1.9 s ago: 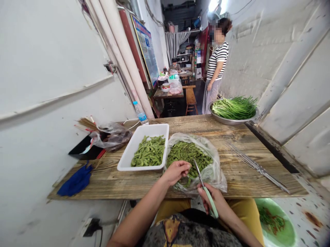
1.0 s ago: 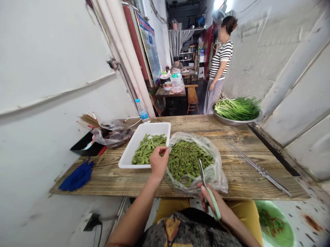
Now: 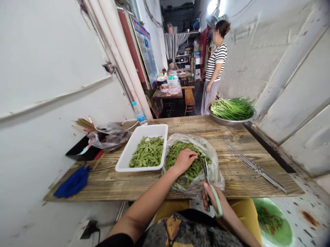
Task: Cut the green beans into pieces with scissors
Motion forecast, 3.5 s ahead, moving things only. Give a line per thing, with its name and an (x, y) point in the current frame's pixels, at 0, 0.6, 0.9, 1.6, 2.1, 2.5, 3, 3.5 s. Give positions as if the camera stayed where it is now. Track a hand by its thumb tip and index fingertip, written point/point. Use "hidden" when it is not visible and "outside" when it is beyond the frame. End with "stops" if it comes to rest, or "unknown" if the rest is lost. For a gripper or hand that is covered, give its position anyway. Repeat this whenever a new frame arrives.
scissors with pale green handles: (209, 185) (205, 186) (203, 186) (203, 186) (205, 188) (202, 188) (203, 184) (202, 184)
green bean pod: hidden (196, 168) (189, 166) hidden hidden hidden hidden hidden
green bean pod: hidden hidden hidden hidden hidden (183, 160) (187, 163) (192, 170)
left hand: (198, 157)/(199, 157) (198, 169)/(198, 171) (194, 163)/(193, 164) (176, 156)/(176, 155) (187, 156)/(188, 158) (186, 161)/(187, 160) (190, 165)/(190, 163) (195, 169)/(192, 168)
right hand: (204, 183)/(202, 187) (198, 187)/(198, 188) (197, 186)/(196, 189) (198, 185)/(197, 188) (201, 187)/(198, 190) (198, 187)/(196, 190) (196, 183)/(195, 185) (196, 185)/(197, 189)

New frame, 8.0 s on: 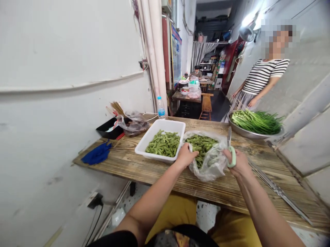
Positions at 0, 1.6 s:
scissors with pale green handles: (230, 147) (240, 174)
clear plastic bag of green beans: (206, 154) (206, 162)
left hand: (197, 153)/(193, 150) (229, 174)/(230, 174)
right hand: (221, 150)/(225, 153) (237, 175)/(243, 173)

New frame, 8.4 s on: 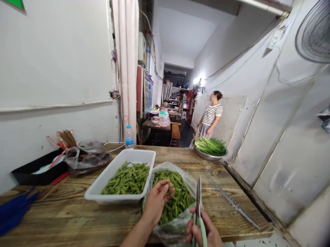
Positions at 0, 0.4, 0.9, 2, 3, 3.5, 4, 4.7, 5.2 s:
scissors with pale green handles: (199, 214) (189, 217) (188, 219) (186, 217) (193, 224) (192, 217) (192, 218) (191, 219) (195, 223)
green bean pod: (170, 188) (172, 192) (175, 195) (176, 201) hidden hidden hidden hidden hidden
green bean pod: hidden hidden hidden hidden hidden (181, 194) (181, 201) (180, 198) hidden
left hand: (170, 183)/(170, 180) (173, 188)/(172, 185) (177, 195)/(174, 194) (177, 192)/(171, 197) (171, 182)/(172, 183) (182, 191)/(182, 191) (183, 199)/(182, 202) (182, 191)/(175, 194) (164, 179)/(164, 177)
right hand: (193, 224)/(189, 210) (182, 222)/(182, 211) (183, 222)/(184, 209) (178, 220)/(177, 221) (189, 221)/(188, 232) (186, 218)/(184, 216) (184, 221)/(185, 222) (186, 218)/(187, 230) (189, 221)/(187, 224)

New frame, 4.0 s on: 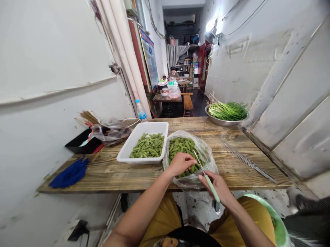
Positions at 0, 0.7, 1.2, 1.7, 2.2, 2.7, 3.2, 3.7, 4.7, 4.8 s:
green bean pod: hidden hidden hidden hidden (196, 160) (190, 162) (197, 166) (172, 155) hidden hidden
left hand: (197, 162)/(196, 164) (196, 156)/(189, 158) (177, 146)/(177, 144) (193, 154)/(194, 155) (198, 161)/(200, 164) (194, 155)/(190, 158) (196, 163)/(191, 165) (174, 149)/(172, 150) (198, 166)/(197, 169) (199, 167)/(197, 171)
right hand: (198, 178)/(200, 179) (200, 176)/(202, 184) (204, 178)/(202, 180) (203, 180)/(202, 179) (203, 180)/(203, 175) (203, 177)/(201, 183) (201, 175)/(201, 182) (204, 179)/(204, 186) (202, 184)/(202, 187) (201, 184)/(201, 188)

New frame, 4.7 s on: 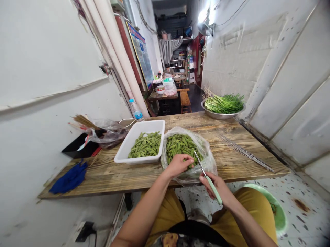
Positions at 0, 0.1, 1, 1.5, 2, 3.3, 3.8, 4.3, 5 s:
green bean pod: hidden hidden hidden hidden hidden hidden hidden (191, 156) (197, 161)
left hand: (195, 160)/(194, 164) (196, 162)/(194, 165) (187, 155)/(185, 155) (177, 152)/(181, 147) (195, 160)/(194, 160) (188, 150)/(182, 151) (195, 155)/(192, 156) (197, 159)/(197, 157) (200, 160)/(199, 159)
right hand: (199, 178)/(200, 181) (199, 178)/(200, 182) (198, 177)/(200, 183) (200, 175)/(199, 176) (199, 177)/(199, 182) (199, 174)/(201, 181) (206, 174)/(204, 180) (202, 176)/(201, 177) (204, 173)/(202, 179)

